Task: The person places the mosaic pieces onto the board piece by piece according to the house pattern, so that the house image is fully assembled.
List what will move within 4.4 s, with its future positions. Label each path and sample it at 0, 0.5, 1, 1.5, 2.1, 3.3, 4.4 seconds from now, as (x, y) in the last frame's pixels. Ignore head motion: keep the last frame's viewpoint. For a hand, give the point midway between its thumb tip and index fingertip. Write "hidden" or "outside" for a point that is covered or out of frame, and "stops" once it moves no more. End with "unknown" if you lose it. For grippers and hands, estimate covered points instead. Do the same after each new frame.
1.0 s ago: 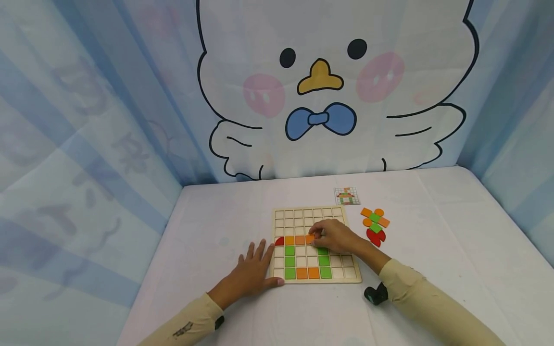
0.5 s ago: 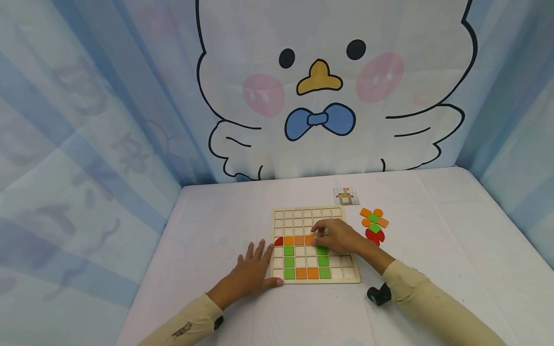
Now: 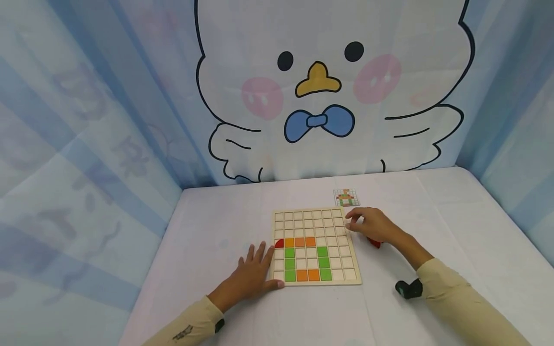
orange square tile: (383, 223) (383, 222) (382, 222) (382, 225) (381, 222) (335, 234) (320, 241)
right hand: (347, 222) (380, 219) (381, 221) (380, 223) (377, 220) (337, 233) (322, 240)

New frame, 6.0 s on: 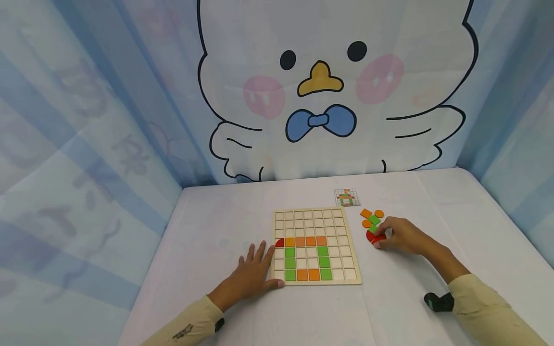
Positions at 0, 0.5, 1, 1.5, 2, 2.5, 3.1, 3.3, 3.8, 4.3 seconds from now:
red quarter-circle tile: (377, 240) (380, 242) (378, 243) (377, 246) (376, 246) (374, 247) (365, 237) (357, 237) (341, 240) (334, 238)
right hand: (373, 241) (376, 245) (378, 244) (376, 247) (373, 248) (371, 249) (361, 239) (355, 239) (339, 241) (332, 240)

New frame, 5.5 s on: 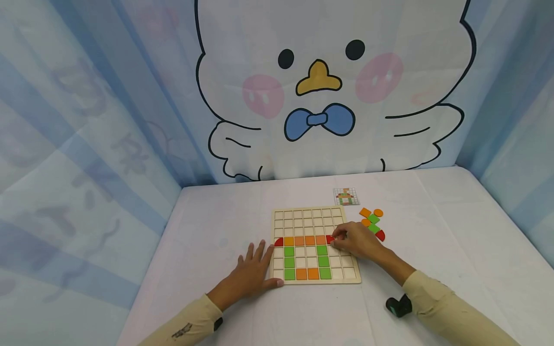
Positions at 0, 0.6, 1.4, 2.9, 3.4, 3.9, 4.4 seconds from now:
red quarter-circle tile: (381, 235) (381, 235) (381, 235) (382, 232) (381, 231) (366, 227) (335, 227)
right hand: (333, 240) (343, 233) (379, 232) (379, 232) (377, 232) (364, 228) (334, 229)

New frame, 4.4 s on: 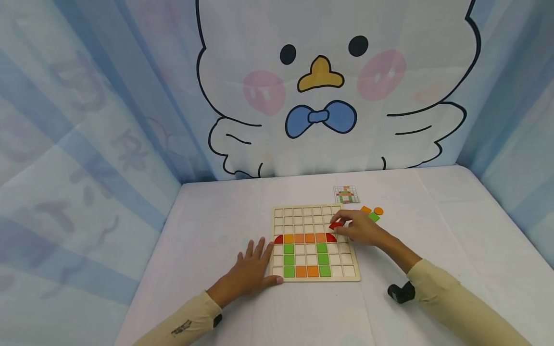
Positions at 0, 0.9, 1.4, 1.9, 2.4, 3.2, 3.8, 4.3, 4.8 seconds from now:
red quarter-circle tile: (335, 225) (293, 228) stops
right hand: (334, 227) (292, 228) (286, 228) (289, 228) (296, 224) (345, 222) (371, 230) stops

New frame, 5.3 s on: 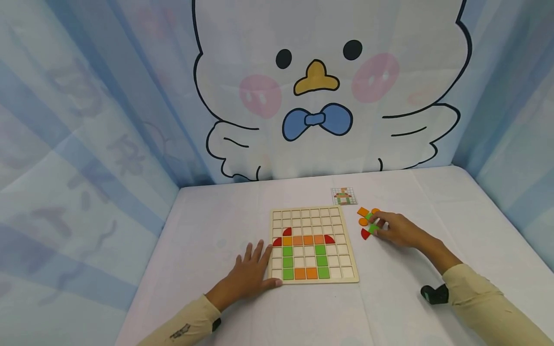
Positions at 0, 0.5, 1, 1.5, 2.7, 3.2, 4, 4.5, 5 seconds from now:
green square tile: (373, 229) (368, 227) (347, 230) (326, 228) (297, 230) stops
right hand: (371, 229) (364, 227) (346, 230) (325, 228) (299, 229) (298, 229) (351, 216) (370, 217) (370, 217)

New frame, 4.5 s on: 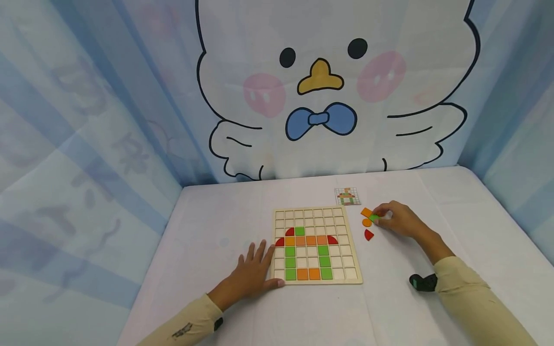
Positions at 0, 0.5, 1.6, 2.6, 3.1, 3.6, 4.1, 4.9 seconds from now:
green square tile: (374, 218) (375, 217) (347, 222) (318, 228) (310, 231) stops
right hand: (374, 218) (373, 217) (349, 220) (319, 227) (311, 229) (311, 229) (327, 221) (366, 232)

